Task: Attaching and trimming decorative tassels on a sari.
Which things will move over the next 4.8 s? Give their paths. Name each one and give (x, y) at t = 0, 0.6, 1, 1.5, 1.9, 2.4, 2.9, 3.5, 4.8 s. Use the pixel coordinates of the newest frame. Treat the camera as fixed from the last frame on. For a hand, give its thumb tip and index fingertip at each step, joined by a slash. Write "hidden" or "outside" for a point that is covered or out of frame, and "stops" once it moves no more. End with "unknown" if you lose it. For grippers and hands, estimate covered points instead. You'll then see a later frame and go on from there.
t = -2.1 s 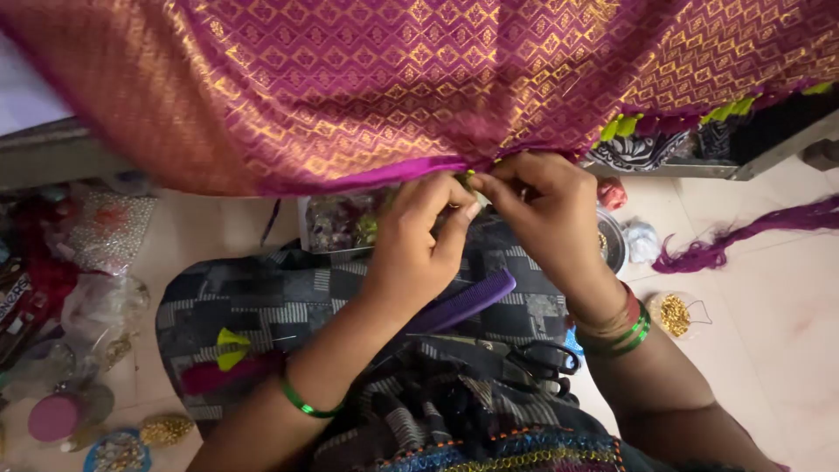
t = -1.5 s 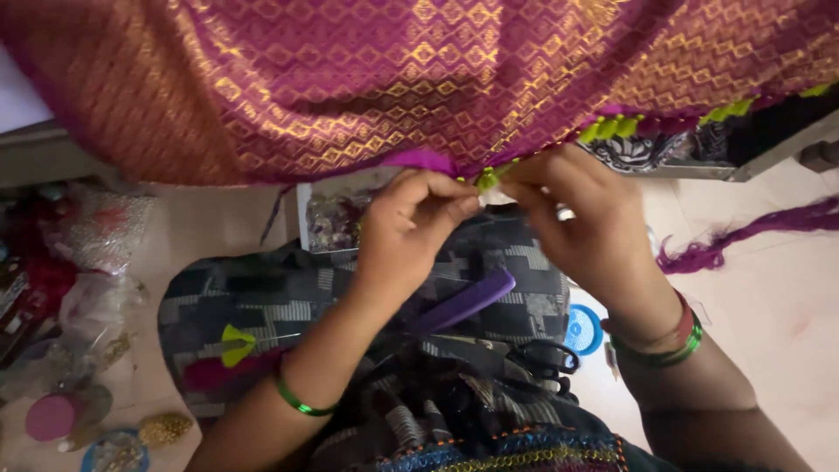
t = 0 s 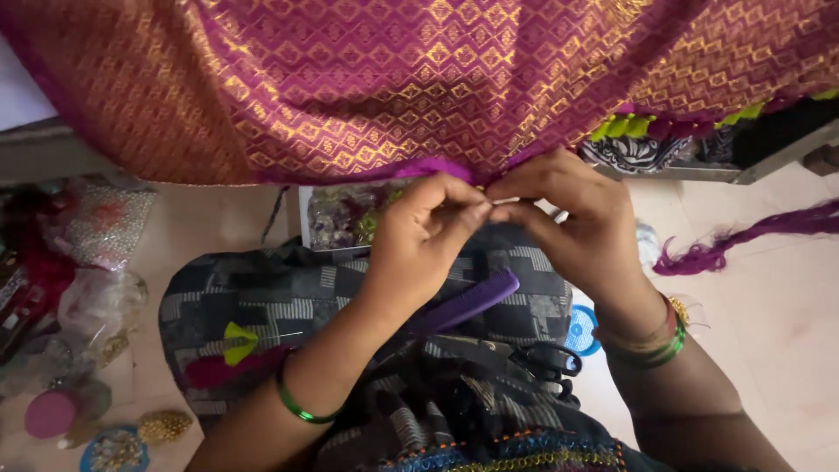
magenta and gold sari: (426, 79) (422, 85) (432, 89) (419, 84) (420, 93) (419, 94) (418, 89) (431, 86) (446, 71)
black-handled scissors: (524, 361) (524, 361) (524, 361) (524, 361) (524, 361) (524, 361) (524, 361) (524, 361) (556, 371)
green thread bundle with needle: hidden (472, 205) (467, 231) (459, 208) (460, 216) (461, 228) (463, 240) (467, 234) (466, 186)
left hand: (485, 213)/(482, 207) (487, 235)/(472, 215) (460, 206)/(469, 189) (448, 185)/(444, 188) (483, 207)/(480, 195) (464, 207)/(457, 204) (481, 212)/(476, 209) (459, 192)/(452, 190) (466, 171)/(462, 170)
right hand: (495, 211)/(499, 192) (500, 208)/(511, 200) (519, 201)/(519, 190) (520, 201)/(496, 182) (517, 194)/(505, 184) (487, 205)/(475, 190) (498, 217)/(504, 201) (533, 199)/(544, 196) (579, 387)/(559, 382)

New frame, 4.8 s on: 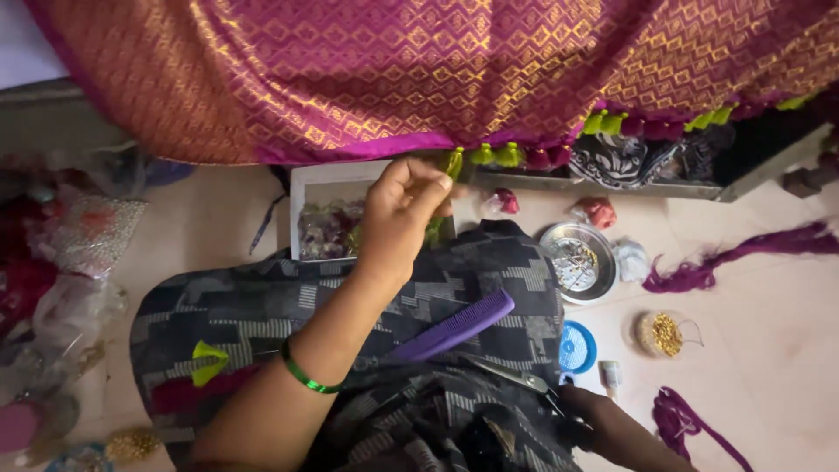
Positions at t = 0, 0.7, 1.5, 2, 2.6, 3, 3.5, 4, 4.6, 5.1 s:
magenta and gold sari: (426, 72) (426, 72) (426, 72) (426, 72) (426, 72) (426, 72) (427, 97) (429, 102) (343, 121) (343, 121)
black-handled scissors: (544, 389) (550, 276) (571, 218) (545, 197) (529, 380) (484, 371) stops
green thread bundle with needle: (443, 197) (437, 240) (442, 233) (443, 219) (442, 223) (445, 263) (584, 227) (699, 309) (461, 288) (188, 340)
left hand: (443, 182)/(439, 181) (425, 205)/(422, 204) (447, 195)/(460, 195) (444, 188)/(455, 188) (439, 212)/(455, 218) (416, 220)/(441, 219) (467, 180)/(482, 187) (500, 181)/(507, 170) (471, 311)/(472, 288) (105, 398)/(87, 383)
right hand: (567, 406)/(548, 401) (583, 347)/(592, 338) (605, 290)/(623, 255) (568, 260)/(581, 211) (561, 395)/(526, 375) (454, 318)/(443, 305) (602, 239)/(602, 229) (737, 293)/(729, 289) (453, 279)/(454, 265) (257, 313)/(262, 304)

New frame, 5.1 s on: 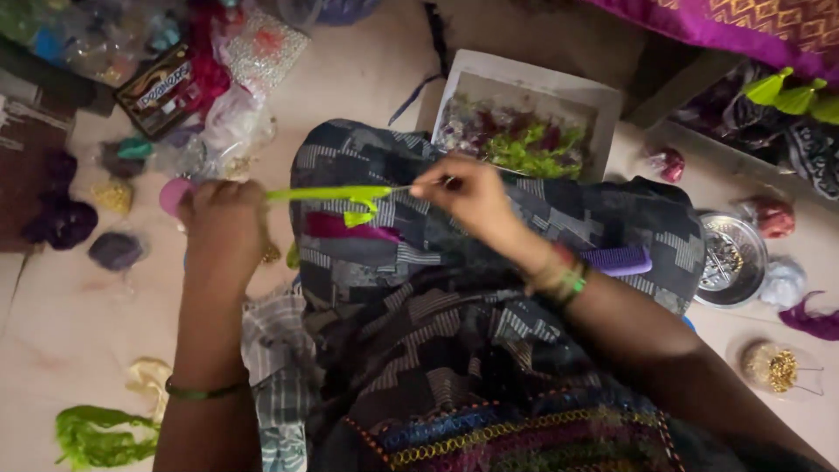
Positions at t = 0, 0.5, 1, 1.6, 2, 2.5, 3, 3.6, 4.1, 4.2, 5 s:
purple comb: (603, 262) (603, 262) (593, 260) outside outside (685, 247) (742, 247) (687, 256) (716, 262) (745, 309) (745, 309)
green thread bundle with needle: (328, 194) (339, 211) stops
magenta thread bundle with needle: (351, 228) (411, 225) (535, 231) (669, 237) (752, 240) (718, 237) (699, 242) (700, 247) (634, 100) (648, 99) outside
left hand: (273, 217)/(263, 199) (397, 203)/(397, 195) (470, 188)/(470, 182) (644, 169)/(645, 163) (679, 257)/(677, 258) (633, 253)/(631, 255) (616, 252)/(613, 254) (614, 255)/(609, 258) (602, 175)/(603, 167) (623, 201)/(623, 191) (682, 178)/(684, 146)
right hand: (415, 193)/(420, 186) (431, 247)/(433, 238) (576, 260)/(574, 245) outside (816, 330)/(827, 310) (676, 302)/(685, 288) (714, 291)/(718, 284) (657, 310)/(664, 293) (676, 302)/(684, 281) (671, 282)/(683, 255) outside

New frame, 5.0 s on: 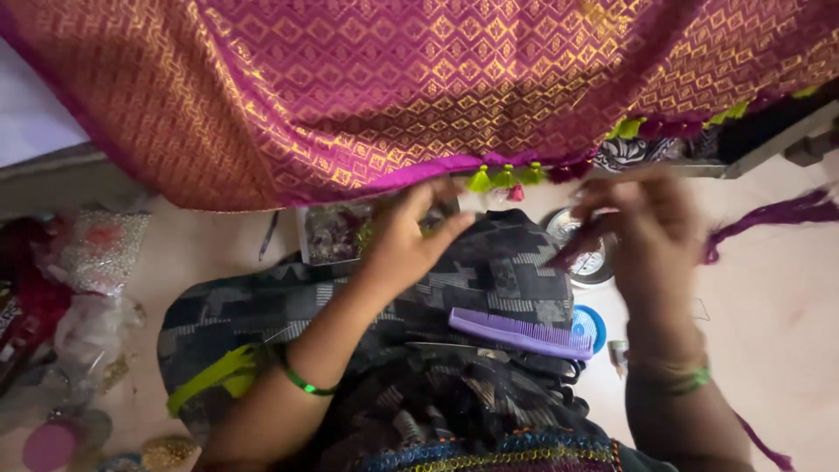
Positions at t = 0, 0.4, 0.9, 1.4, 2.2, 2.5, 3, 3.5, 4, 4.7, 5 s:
magenta and gold sari: (419, 81) (422, 83) (421, 92) (427, 87) (448, 72) (449, 78) (428, 85) (417, 87) (418, 85) (411, 77) (437, 65)
magenta thread bundle with needle: (581, 241) (448, 249) (469, 240) (452, 240) (462, 219) (466, 211) (467, 208) (484, 158) (534, 175) (452, 198) (450, 204)
left hand: (469, 216)/(461, 191) (464, 200)/(468, 173) (475, 212)/(480, 191) (454, 190)/(477, 213) (486, 196)/(496, 193) (472, 166)/(486, 186) (465, 168)/(485, 171) (460, 160)/(484, 170) (463, 202)/(469, 187) (447, 198)/(464, 202) (432, 196)/(443, 193)
right hand: (622, 187)/(617, 187) (490, 207)/(487, 197) (498, 208)/(495, 208) (473, 209)/(476, 190) (507, 185)/(514, 162) (496, 186)/(504, 183) (524, 163)/(537, 158) (571, 72)/(592, 67) (701, 112)/(704, 118) (475, 157)/(449, 177) (467, 181)/(455, 194)

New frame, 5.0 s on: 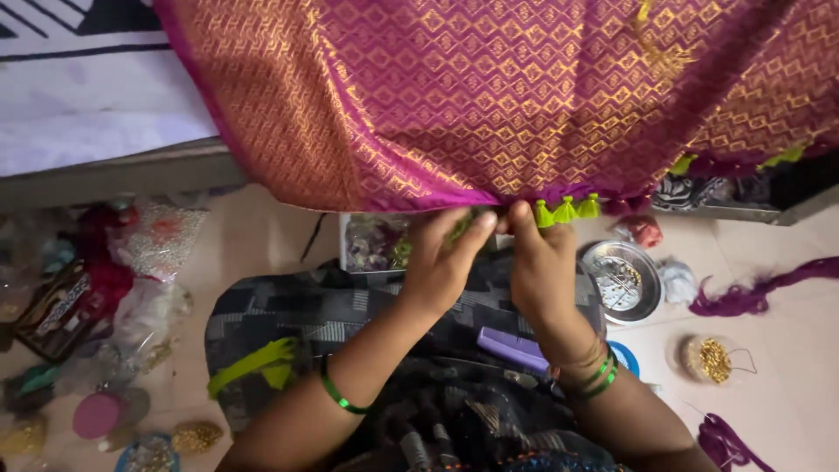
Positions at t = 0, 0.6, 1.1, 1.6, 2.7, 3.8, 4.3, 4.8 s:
magenta and gold sari: (498, 94) (508, 100) (479, 96) (487, 94) (477, 111) (488, 110) (501, 95) (511, 94)
magenta thread bundle with needle: (502, 226) (509, 214) (511, 228) hidden hidden (482, 242) (473, 232) (465, 222)
left hand: (489, 217)/(497, 215) (516, 231)/(504, 223) (506, 213)/(518, 218) (505, 207)/(505, 205) (499, 220)/(509, 220) (512, 215)/(518, 202) (497, 212)/(500, 215) (494, 212)/(482, 200)
right hand: (519, 205)/(506, 216) (529, 196)/(519, 194) (521, 241)/(517, 251) (646, 128)/(657, 132) (504, 277)/(482, 221) (533, 218)/(521, 209) (492, 209)/(466, 197) (486, 195)/(481, 183)

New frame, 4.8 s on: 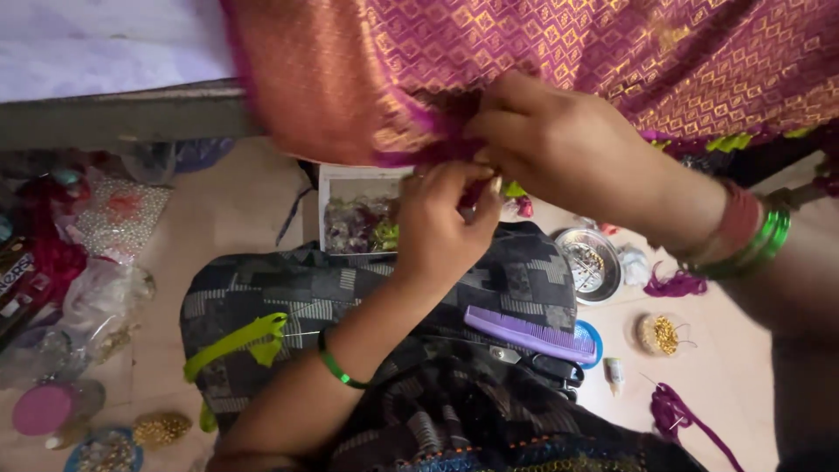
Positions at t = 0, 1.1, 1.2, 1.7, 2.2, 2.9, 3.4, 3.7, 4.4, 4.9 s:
magenta and gold sari: (524, 66) (512, 73) (501, 74) (511, 79) (495, 75) (492, 79) stops
magenta thread bundle with needle: (469, 197) (475, 224) (475, 226) hidden hidden (505, 214) (492, 207) (491, 203) (490, 205) (494, 192)
left hand: (496, 188)/(485, 175) (490, 193)/(483, 194) (482, 195)/(487, 195) (494, 195)/(494, 189) (489, 191)/(490, 185) (507, 191)/(489, 194) (490, 184)/(475, 192) (461, 180)/(465, 187) (484, 192)/(484, 182) (499, 209)/(489, 205)
right hand: (495, 168)/(491, 155) (506, 159)/(505, 141) (516, 174)/(513, 165) (533, 189)/(506, 173) (523, 164)/(530, 154) (513, 183)/(507, 186) (510, 184)/(505, 185) (507, 186)/(504, 186) (508, 193)/(511, 194) (505, 187)/(508, 181)

